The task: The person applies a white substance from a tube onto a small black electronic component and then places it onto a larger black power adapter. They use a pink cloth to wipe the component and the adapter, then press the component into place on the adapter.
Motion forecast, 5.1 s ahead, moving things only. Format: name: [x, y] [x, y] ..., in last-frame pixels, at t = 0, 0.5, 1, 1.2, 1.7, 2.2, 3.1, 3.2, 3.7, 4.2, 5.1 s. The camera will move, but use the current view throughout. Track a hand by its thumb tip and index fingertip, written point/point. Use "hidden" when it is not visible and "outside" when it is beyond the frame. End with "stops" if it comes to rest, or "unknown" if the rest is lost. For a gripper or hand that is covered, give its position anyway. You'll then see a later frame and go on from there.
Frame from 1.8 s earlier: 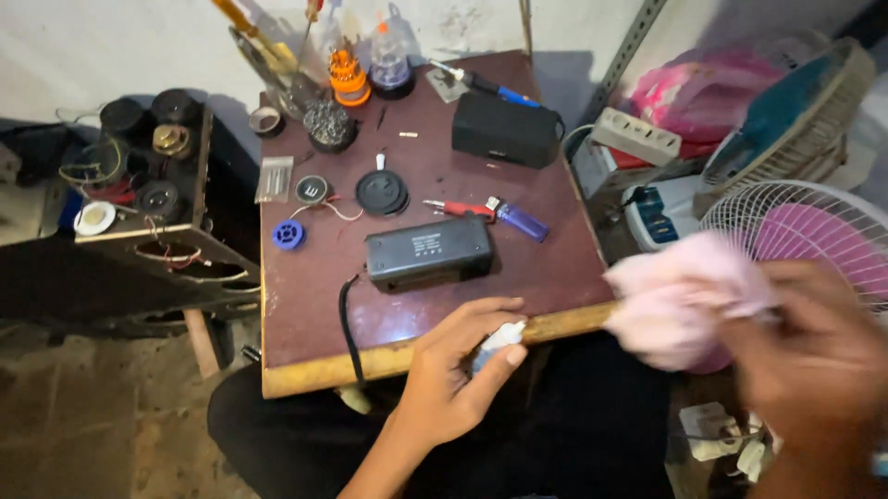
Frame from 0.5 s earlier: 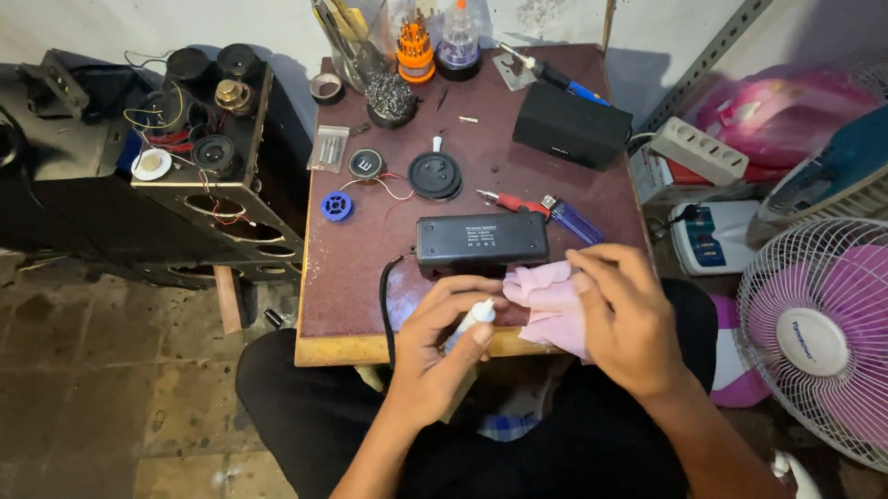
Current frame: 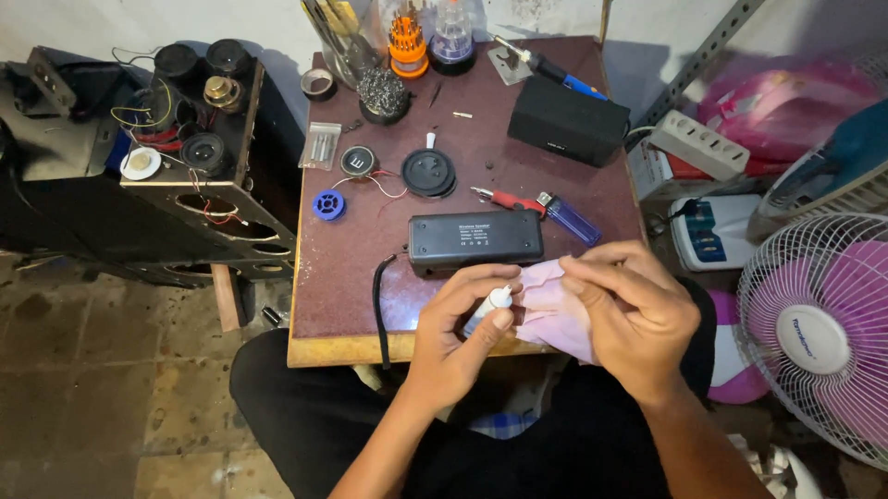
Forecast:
white glue tube: [487, 310] [506, 326] [504, 322] [505, 320] [505, 319] [506, 320] [506, 320] [502, 317] [491, 306] [482, 326] [365, 160]
small white tube cap: [430, 140] [430, 140] [430, 140] [430, 140] [430, 140] [430, 140] [430, 140] [430, 140] [430, 140] [430, 140] [412, 114]
left hand: [508, 311]/[522, 294] [529, 334]/[542, 306] [526, 330]/[534, 301] [526, 330]/[535, 301] [526, 328]/[536, 302] [527, 329]/[537, 304] [526, 329]/[536, 300] [524, 323]/[531, 294] [514, 307]/[517, 283] [504, 330]/[507, 300] [382, 156]/[383, 141]
right hand: [566, 273]/[568, 260] [555, 295]/[550, 287] [550, 289]/[549, 286] [548, 287]/[547, 284] [546, 291]/[548, 283] [550, 291]/[552, 285] [546, 285]/[546, 279] [544, 280]/[544, 274] [529, 268]/[519, 265] [513, 310]/[511, 298] [424, 142]/[428, 140]

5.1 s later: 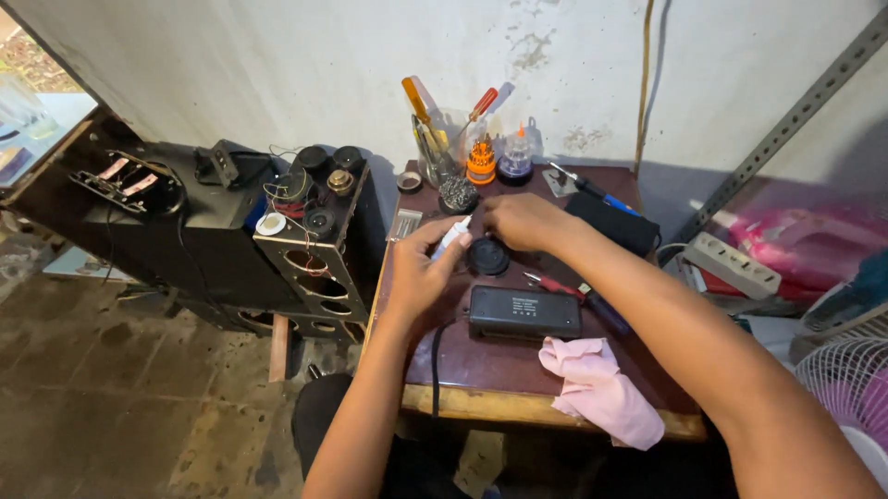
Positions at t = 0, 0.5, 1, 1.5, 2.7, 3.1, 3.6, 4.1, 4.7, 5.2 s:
white glue tube: [451, 237] [448, 237] [448, 244] [453, 247] [611, 270] [604, 266] [595, 260] [585, 253] stops
small white tube cap: [488, 209] [482, 197] [464, 230] [469, 233] hidden hidden hidden hidden hidden hidden
small black rubber foot: hidden hidden hidden hidden hidden [536, 247] [562, 272] [571, 288] stops
left hand: [464, 236]/[467, 225] [464, 236]/[465, 223] [468, 240]/[469, 227] [470, 245]/[471, 231] [298, 358]/[297, 343] [439, 320]/[425, 274] [493, 333]/[480, 264] stops
right hand: [489, 232]/[492, 230] [487, 200]/[482, 183] [464, 219]/[469, 220] [469, 222]/[484, 233] [632, 263]/[649, 266] [542, 252]/[538, 250] [573, 277]/[564, 265] [582, 291]/[572, 286] [575, 291]/[570, 290] [579, 294]/[569, 296]

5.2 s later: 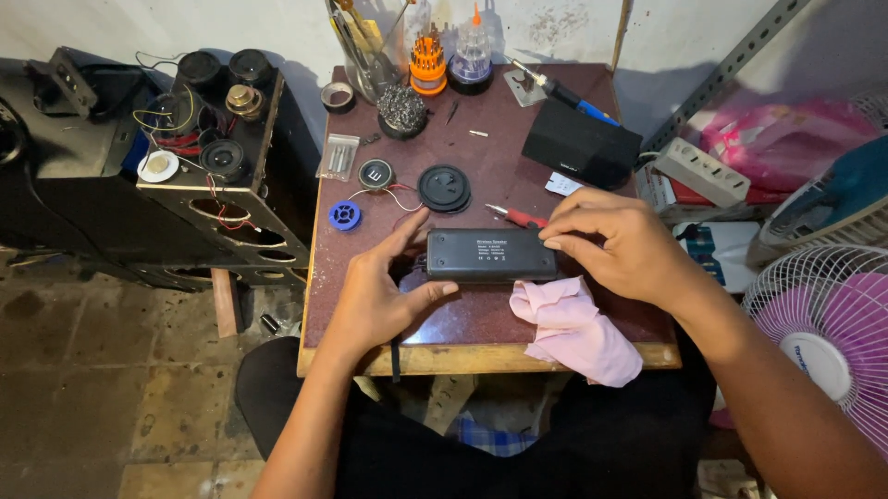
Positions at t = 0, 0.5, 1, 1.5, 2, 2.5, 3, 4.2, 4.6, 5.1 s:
small black rubber foot: hidden hidden hidden hidden hidden hidden [361, 141] [458, 212] [466, 214] [438, 258]
left hand: [453, 291]/[426, 207] [454, 297]/[425, 206] [452, 300]/[423, 206] [454, 299]/[421, 206] [454, 298]/[424, 208] [346, 170]/[352, 161] [362, 141]/[357, 137] [454, 215]/[453, 175] [437, 217]/[435, 175] [425, 228]/[424, 197]
right hand: [553, 235]/[541, 240] [556, 238]/[545, 235] [550, 243]/[537, 230] [545, 230]/[541, 225] [544, 237]/[539, 226] [553, 219]/[548, 217] [576, 233]/[569, 230] [462, 218]/[460, 204] [473, 218]/[465, 209] [450, 256]/[439, 257]

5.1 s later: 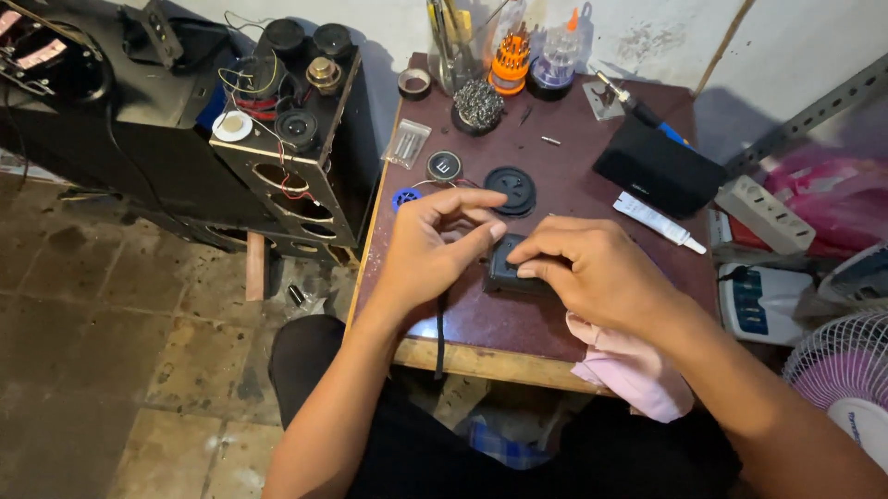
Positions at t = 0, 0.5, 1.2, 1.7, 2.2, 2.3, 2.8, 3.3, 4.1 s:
left hand: [501, 231]/[506, 199] [499, 227]/[503, 196] [499, 227]/[501, 195] [500, 229]/[503, 198] [500, 229]/[502, 195] [500, 228]/[502, 195] [500, 229]/[503, 196] [522, 233]/[516, 191] [466, 194]/[453, 151]
right hand: [522, 263]/[512, 262] [527, 259]/[517, 255] [514, 267]/[505, 261] [514, 274]/[505, 268] [513, 277]/[507, 263] [513, 275]/[508, 257] [506, 279]/[511, 271] [540, 233]/[530, 227] [525, 236]/[513, 228]

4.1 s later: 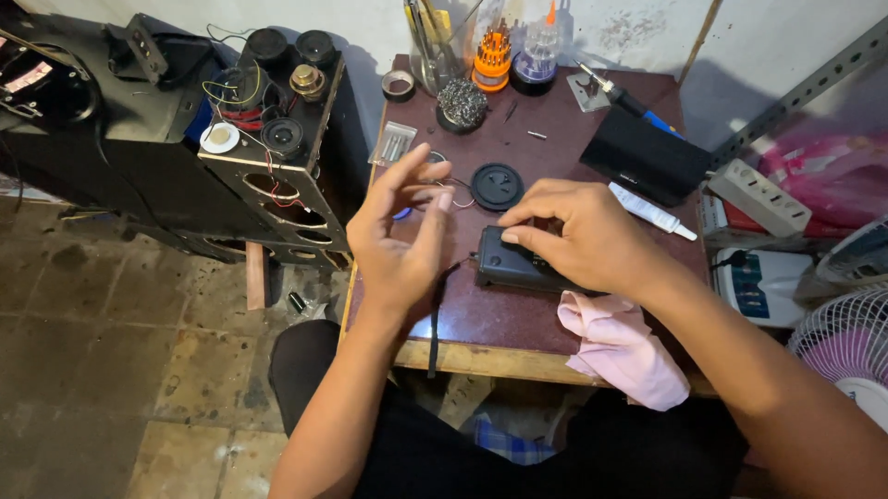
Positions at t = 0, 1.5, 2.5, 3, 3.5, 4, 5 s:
small black rubber foot: [502, 230] [490, 232] [497, 237] [525, 231] stops
small black rubber foot: hidden hidden hidden hidden hidden [622, 244] [621, 282]
left hand: [446, 193]/[429, 150] [492, 291]/[480, 186] [418, 141]/[427, 127] [430, 127]/[427, 120] [416, 111]/[407, 118] [615, 238]/[613, 243] [568, 257]/[562, 209]
right hand: [510, 230]/[497, 223] [509, 232]/[502, 231] [508, 229]/[514, 237] [636, 228]/[631, 232] [670, 250]/[664, 247] [638, 253]/[653, 239] [630, 292]/[634, 282]

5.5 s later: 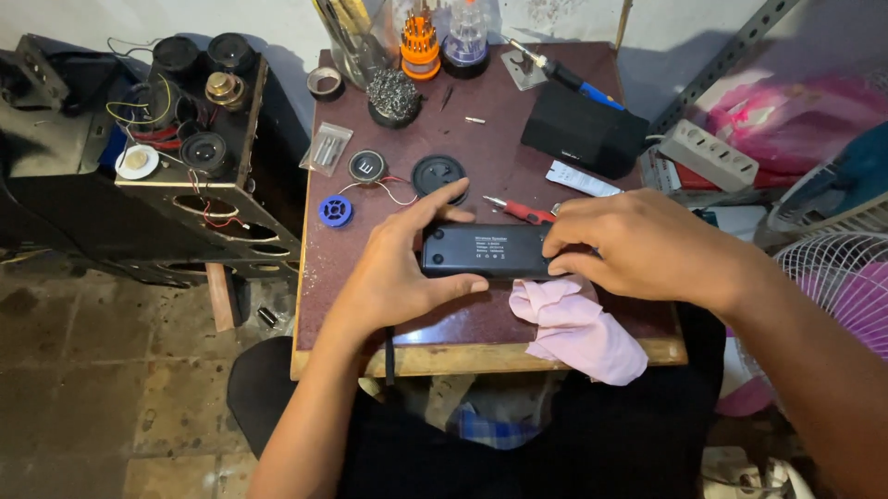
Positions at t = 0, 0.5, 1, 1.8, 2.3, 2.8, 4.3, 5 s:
pink cloth: [577, 330] [577, 330] [577, 330] [579, 302] [565, 329] stops
black adapter-like box with label and strap: [488, 251] [488, 251] [488, 251] [473, 215] [456, 194] [472, 185] [460, 204] [470, 213]
small black rubber foot: [548, 259] [549, 253] [548, 256] [534, 218] hidden hidden hidden hidden
left hand: [486, 289]/[467, 183] [484, 290]/[468, 185] [481, 297]/[463, 184] [455, 257]/[431, 190] [439, 240]/[408, 174] [444, 232]/[394, 152] [394, 200]/[404, 165] [416, 202]/[414, 171]
right hand: [558, 264]/[553, 262] [556, 260]/[546, 248] [552, 250]/[557, 250] [572, 271]/[573, 248] [519, 195]/[520, 142] [538, 183]/[528, 144] [506, 194]/[508, 156] [524, 183]/[514, 159]

